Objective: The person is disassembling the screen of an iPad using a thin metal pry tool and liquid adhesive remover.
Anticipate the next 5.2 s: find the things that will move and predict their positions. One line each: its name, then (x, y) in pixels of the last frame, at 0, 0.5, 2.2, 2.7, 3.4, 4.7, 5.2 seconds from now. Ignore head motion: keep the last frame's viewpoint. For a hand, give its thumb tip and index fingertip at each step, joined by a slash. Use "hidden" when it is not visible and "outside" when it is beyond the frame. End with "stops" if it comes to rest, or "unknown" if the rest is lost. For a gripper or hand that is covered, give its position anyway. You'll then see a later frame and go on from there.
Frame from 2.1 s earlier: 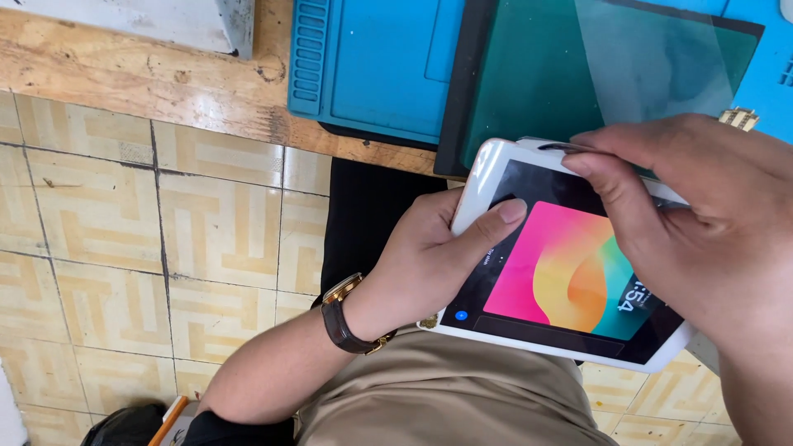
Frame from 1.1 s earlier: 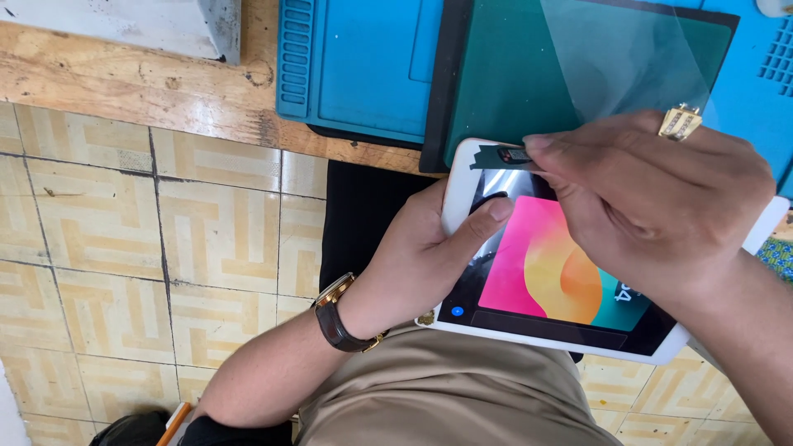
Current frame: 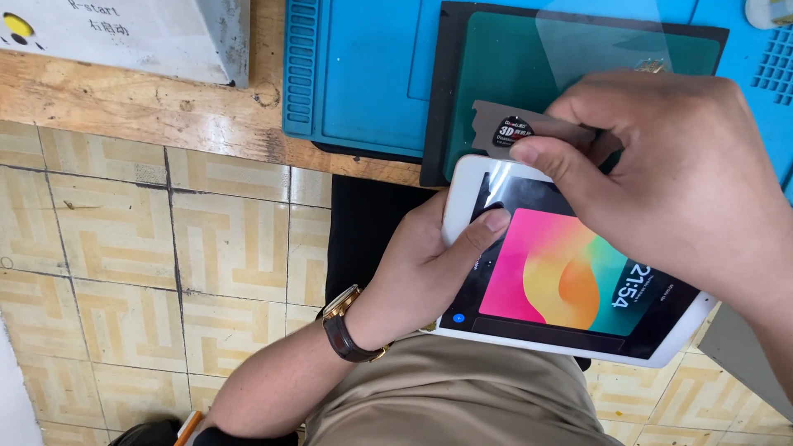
white iPad: (589, 268) (594, 267) (589, 268) (592, 262) (585, 257) (584, 266) (612, 287)
thin metal pry tool: (523, 131) (500, 163) (489, 157) (477, 163) (475, 179) (458, 182) (488, 151)
clear plastic sheet: (607, 50) (617, 58) (605, 83) (596, 100) (589, 102) (588, 85) (619, 107)
left hand: (498, 216)/(490, 228) (500, 213)/(505, 218) (488, 215)/(453, 243) (500, 270)/(483, 200) (482, 274)/(468, 210) (492, 263)/(470, 207) (493, 255)/(496, 206)
right hand: (520, 154)/(561, 149) (528, 147)/(540, 161) outside/(780, 326) (725, 370)/(697, 296) (696, 351)/(679, 306) (740, 344)/(663, 342) unknown

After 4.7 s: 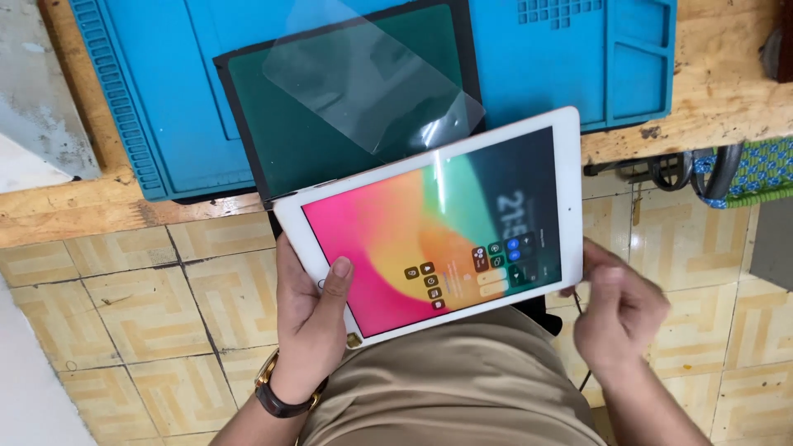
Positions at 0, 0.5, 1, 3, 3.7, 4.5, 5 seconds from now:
white iPad: (440, 235) (438, 250) (383, 248) (386, 230) (386, 230) (379, 234) (389, 231)
thin metal pry tool: (287, 196) (297, 163) (296, 157) (322, 166) (326, 158) (309, 177) (301, 158)
clear plastic sheet: (369, 77) (379, 91) (338, 83) (342, 66) (339, 45) (330, 59) (331, 46)
left hand: (341, 258)/(318, 213) (327, 252)/(334, 206) (293, 248)/(330, 195) (312, 244)/(333, 263) (317, 246)/(344, 243) (303, 243)/(336, 212) (310, 245)/(341, 219)

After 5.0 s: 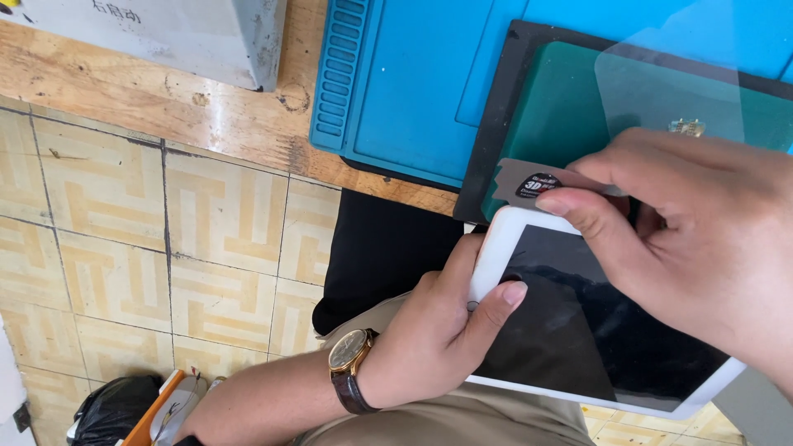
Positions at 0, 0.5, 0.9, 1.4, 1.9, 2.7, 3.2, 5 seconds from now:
thin metal pry tool: (545, 186) (545, 178) (538, 206) (538, 213) (539, 197) (526, 190) (514, 192) (518, 178)
clear plastic sheet: (672, 81) (675, 74) (686, 92) (691, 94) (677, 78) (676, 75) (674, 73) (702, 112)
right hand: (547, 191)/(575, 192) (550, 190)/(581, 195) (540, 227)/(591, 218) (553, 229)/(582, 219) (545, 211)/(569, 200) (534, 196)/(556, 190) (528, 197)/(549, 183) (674, 267)/(722, 161)

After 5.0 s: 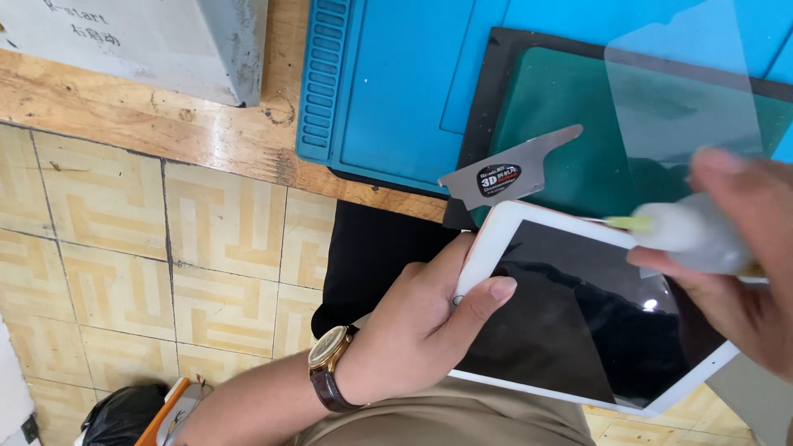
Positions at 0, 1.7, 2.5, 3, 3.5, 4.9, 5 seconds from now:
white iPad: (601, 304) (482, 392) (579, 442) (575, 439) (573, 440) (563, 431) (566, 433)
thin metal pry tool: (503, 176) (663, 263) (770, 369) (720, 362) (678, 390) (699, 377) (702, 379)
needle-tip squeeze bottle: (706, 233) outside stops
clear plastic sheet: (682, 105) (649, 416) outside outside outside outside outside
left hand: (503, 283)/(507, 256) (485, 360)/(444, 343) (639, 411)/(586, 392) (633, 403)/(583, 392) (644, 415)/(598, 392) (637, 406)/(587, 382) (637, 403)/(585, 382)
right hand: (665, 262)/(707, 154) outside/(749, 348) (748, 385)/(735, 379) (723, 380)/(716, 354) (714, 408)/(699, 368) (708, 418)/(722, 350) (713, 408)/(719, 350)

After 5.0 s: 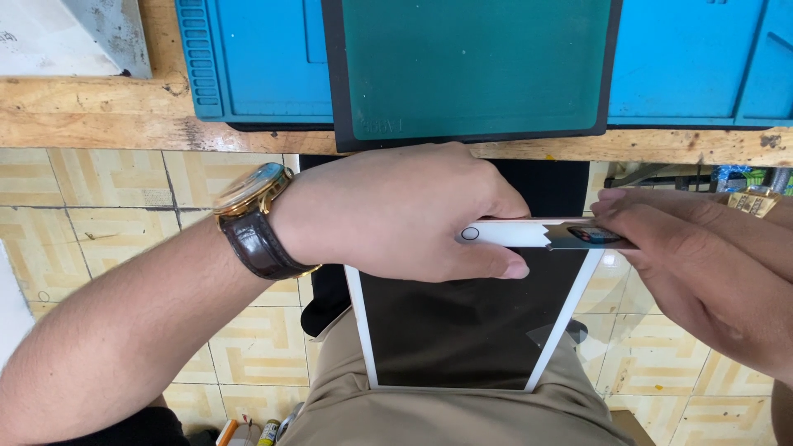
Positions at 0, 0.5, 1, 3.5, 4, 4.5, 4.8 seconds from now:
white iPad: (465, 316) (459, 315) (461, 314) (461, 206) (459, 214) (458, 222) (455, 224)
thin metal pry tool: (595, 237) (574, 242) (555, 233) hidden hidden hidden (649, 75)
clear plastic sheet: (595, 316) (592, 319) (590, 318) (610, 182) (617, 191) (622, 189) (615, 196)
left hand: (523, 267)/(479, 265) (512, 265)/(469, 269) (513, 266)/(460, 257) (426, 201)/(423, 183) (424, 205)/(419, 201) (420, 213)/(397, 219) (416, 228)/(336, 169)
right hand: (617, 265)/(597, 199) (589, 236)/(601, 220) (594, 230)/(576, 209) unknown

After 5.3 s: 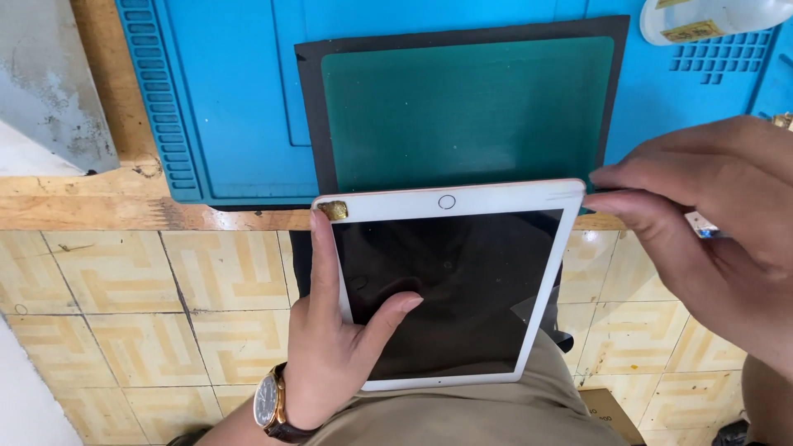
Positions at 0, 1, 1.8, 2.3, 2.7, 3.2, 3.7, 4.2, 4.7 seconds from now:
white iPad: (446, 295) (447, 295) (444, 297) (444, 297) (444, 298) (448, 298) (438, 293) (443, 292) (456, 282)
thin metal pry tool: (592, 192) (549, 198) (507, 203) (500, 211) (487, 220) (559, 192) (665, 149) stops
clear plastic sheet: (607, 287) (592, 291) (579, 304) (570, 307) (550, 319) (585, 296) (619, 264) (655, 262) (636, 258)
left hand: (410, 304)/(311, 221) (412, 304)/(316, 221) (414, 307)/(318, 224) (414, 309)/(320, 224) (414, 309)/(321, 226) (414, 305)/(320, 221) (398, 304)/(290, 229) (414, 305)/(288, 217) (423, 256)/(361, 185)
right hand: (604, 203)/(591, 173) (571, 197)/(565, 185) (529, 187)/(532, 187) (521, 199)/(525, 194) (498, 198)/(513, 198) (559, 202)/(556, 176) unknown

